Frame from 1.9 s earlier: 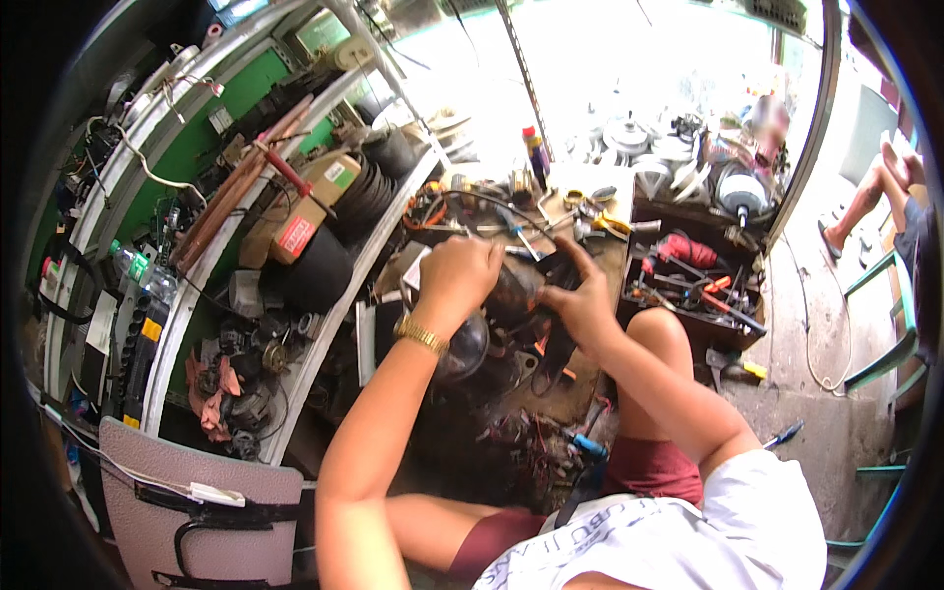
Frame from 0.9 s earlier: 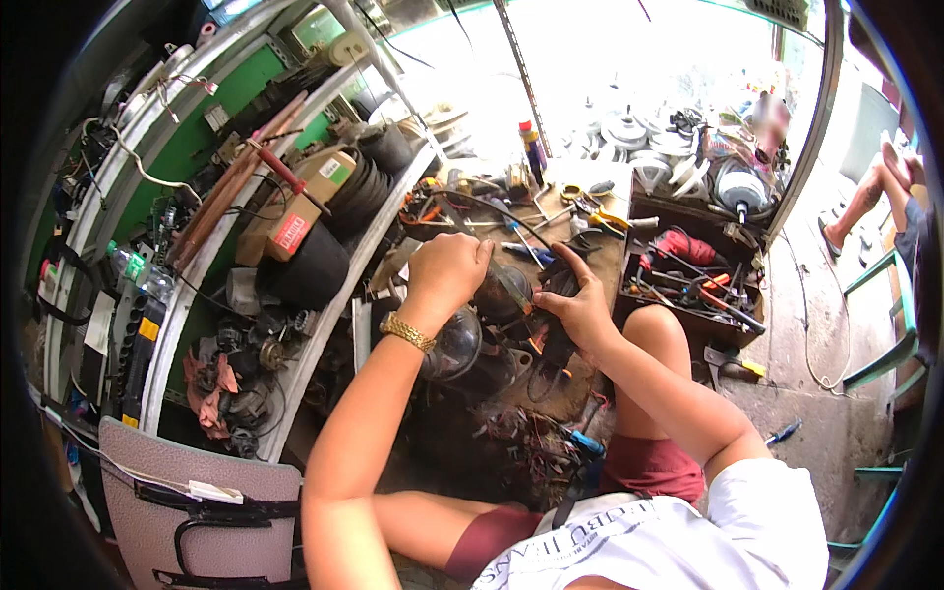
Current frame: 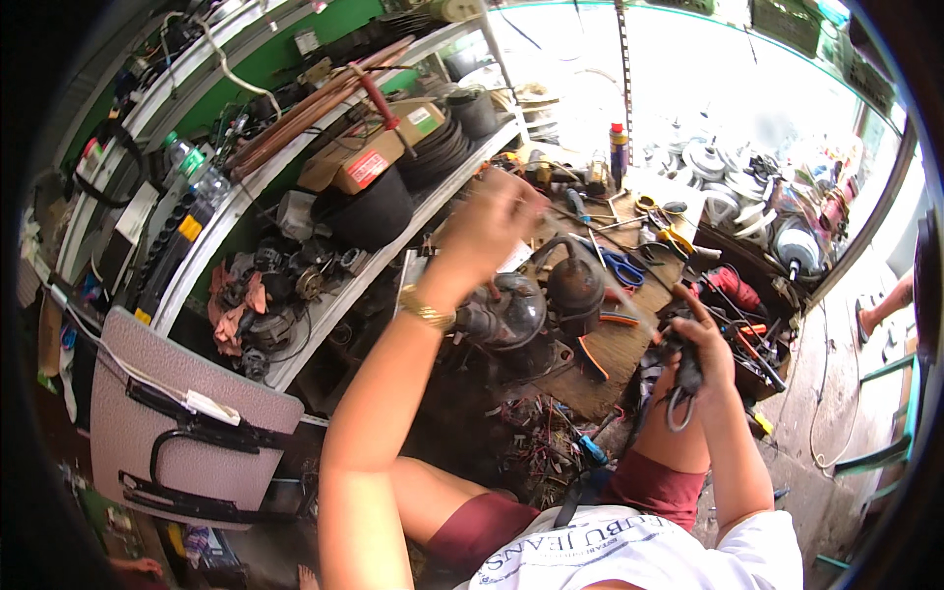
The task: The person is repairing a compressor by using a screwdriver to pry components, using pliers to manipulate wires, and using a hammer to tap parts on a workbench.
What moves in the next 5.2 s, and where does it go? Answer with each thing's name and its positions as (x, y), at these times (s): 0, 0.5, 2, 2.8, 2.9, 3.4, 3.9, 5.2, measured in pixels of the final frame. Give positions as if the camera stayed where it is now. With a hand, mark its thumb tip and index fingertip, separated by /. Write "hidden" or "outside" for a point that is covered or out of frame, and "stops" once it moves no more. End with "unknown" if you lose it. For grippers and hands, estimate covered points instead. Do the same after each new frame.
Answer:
hacksaw with cloth-wrapped handle: (619, 280) (644, 229) (631, 246) (631, 290) (626, 289) (618, 292) (608, 288) (579, 240)
left hand: (541, 199)/(525, 194) (448, 294)/(416, 281) (563, 228)/(535, 236) (556, 242)/(528, 253) (559, 238)/(531, 252) (565, 240)/(540, 254) (575, 236)/(545, 251) (565, 230)/(537, 247)
right hand: (679, 326)/(678, 288) (677, 252)/(685, 225) (676, 275)/(677, 248) (688, 320)/(676, 288) (682, 312)/(671, 281) (665, 319)/(658, 278) (657, 312)/(650, 271) (610, 267)/(614, 236)

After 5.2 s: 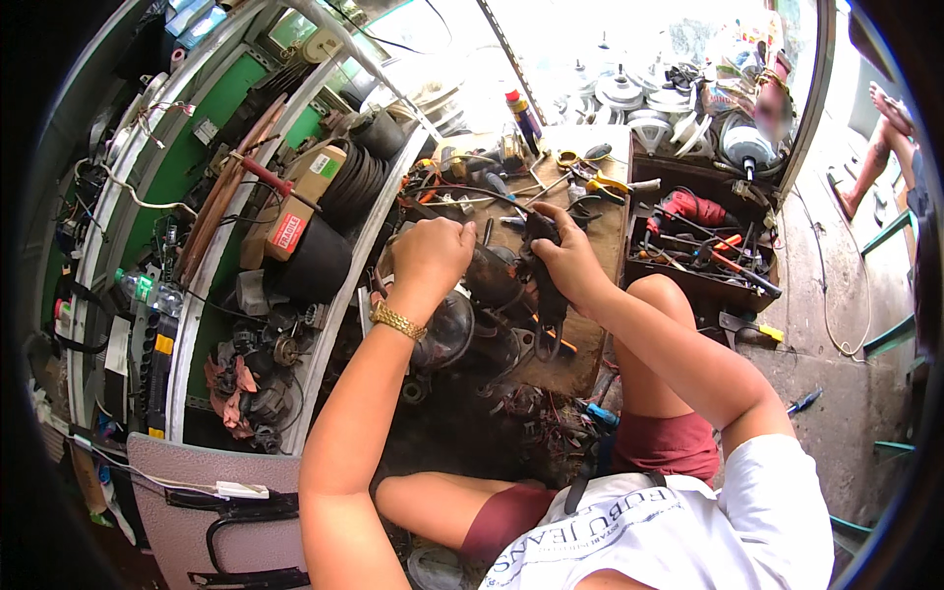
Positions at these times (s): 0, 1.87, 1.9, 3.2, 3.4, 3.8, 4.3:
hacksaw with cloth-wrapped handle: (494, 229) (509, 242) (503, 236) (553, 261) (496, 229) (513, 253) (528, 253)
left hand: (474, 225)/(455, 250) (484, 219)/(465, 240) (483, 218)/(464, 240) (483, 222)/(464, 244) (486, 225)/(462, 245) (493, 250)/(463, 269) (485, 234)/(461, 261)
right hand: (533, 245)/(531, 210) (557, 268)/(563, 225) (542, 255)/(548, 214) (640, 287)/(640, 236) (545, 248)/(544, 215) (562, 277)/(560, 243) (571, 301)/(574, 243)

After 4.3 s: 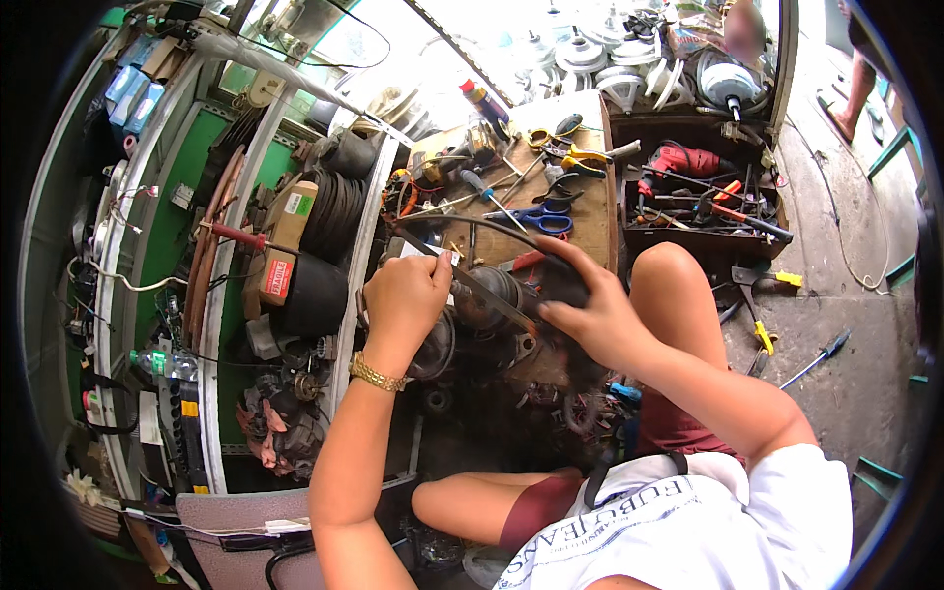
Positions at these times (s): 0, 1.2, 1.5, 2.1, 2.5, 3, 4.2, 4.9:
hacksaw with cloth-wrapped handle: (494, 265) (522, 338) (468, 276) (508, 322) (485, 294) (495, 314) (459, 256) (463, 291)
left hand: (449, 253)/(434, 284) (454, 253)/(435, 282) (453, 240)/(434, 269) (447, 248)/(429, 277) (450, 246)/(431, 275) (444, 245)/(427, 275) (463, 231)/(445, 252) (434, 240)/(420, 266)
right hand: (549, 306)/(541, 243) (602, 379)/(606, 299) (529, 304)/(536, 241) (588, 377)/(595, 302) (559, 343)/(562, 271) (575, 365)/(582, 289) (519, 284)/(529, 220) (545, 348)/(548, 276)

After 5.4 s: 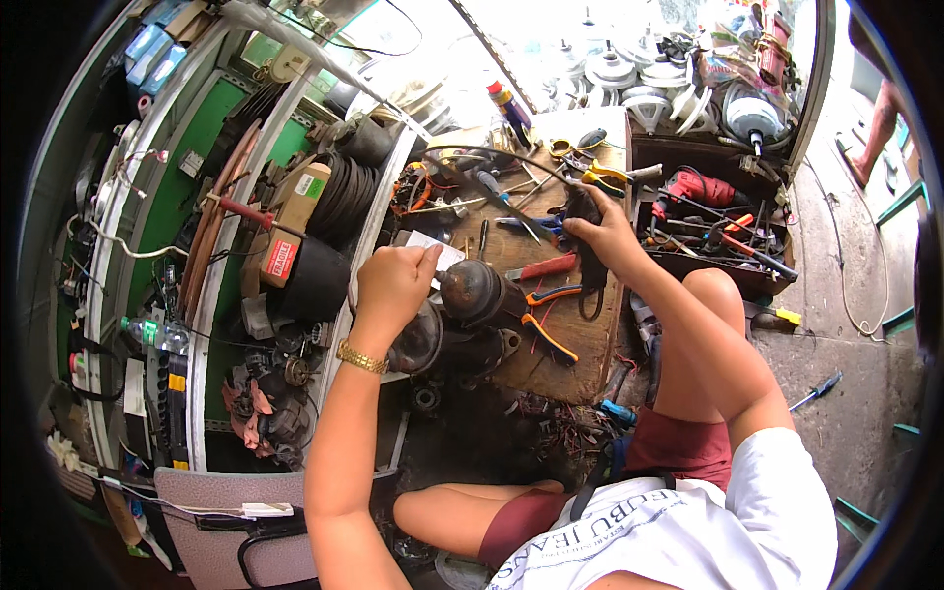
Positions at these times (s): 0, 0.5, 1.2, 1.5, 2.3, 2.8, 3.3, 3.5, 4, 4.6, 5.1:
orange and blue pliers: (540, 313) (540, 313) (552, 316) (596, 305) (491, 358) (492, 355) (484, 354) (482, 355) (466, 351) (470, 352) (567, 387)
left hand: (438, 247)/(418, 273) (453, 273)/(427, 300) (457, 262)/(436, 292) (458, 258)/(437, 278) (491, 399)/(453, 353) (420, 342)/(368, 280) (452, 263)/(436, 301) (449, 263)/(437, 297) (443, 263)/(426, 262) (390, 319)/(370, 298) (441, 273)/(427, 284)
right hand: (565, 226)/(565, 191) (562, 223)/(568, 185) (571, 315)/(579, 301) (612, 333)/(605, 311) (529, 397)/(476, 359) (513, 391)/(475, 356) (509, 389)/(464, 372) (510, 392)/(467, 376) (527, 365)/(466, 355) (527, 380)/(453, 362) (580, 359)/(567, 358)

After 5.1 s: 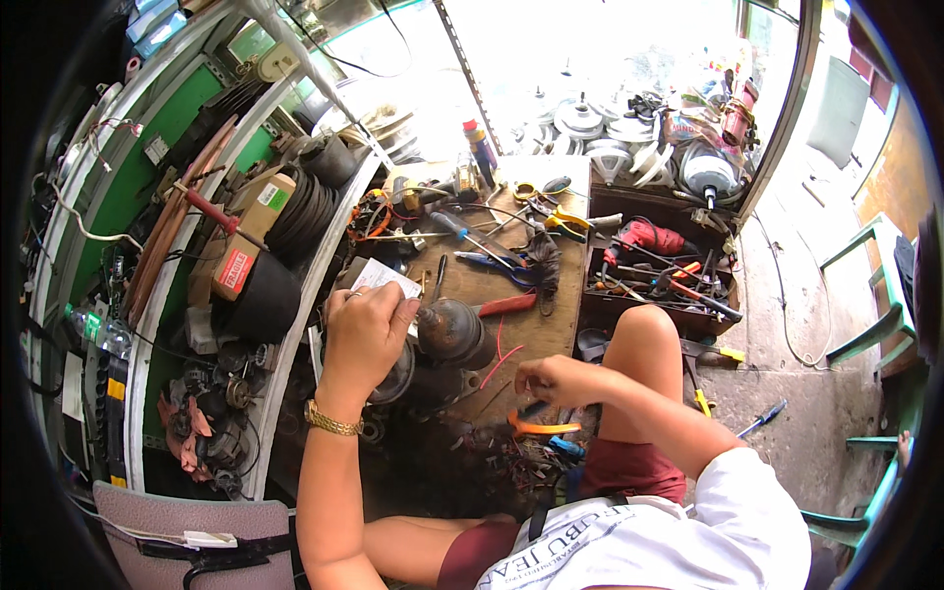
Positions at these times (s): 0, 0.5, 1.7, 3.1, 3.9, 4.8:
orange and blue pliers: (531, 419) (523, 287) (480, 301) stops
hammer: (597, 223) (597, 223) (557, 235) (536, 282) (561, 330) (631, 274)
left hand: (414, 301)/(396, 312) (350, 354)/(320, 324) (342, 340)/(352, 338) (349, 337)/(350, 340) (319, 326)/(336, 337) (314, 329)/(333, 339)
right hand: (538, 393)/(525, 392) (535, 274)/(521, 270) (568, 247)/(571, 234) (536, 302)/(522, 301) (600, 275)/(574, 291) (657, 217)/(623, 236)

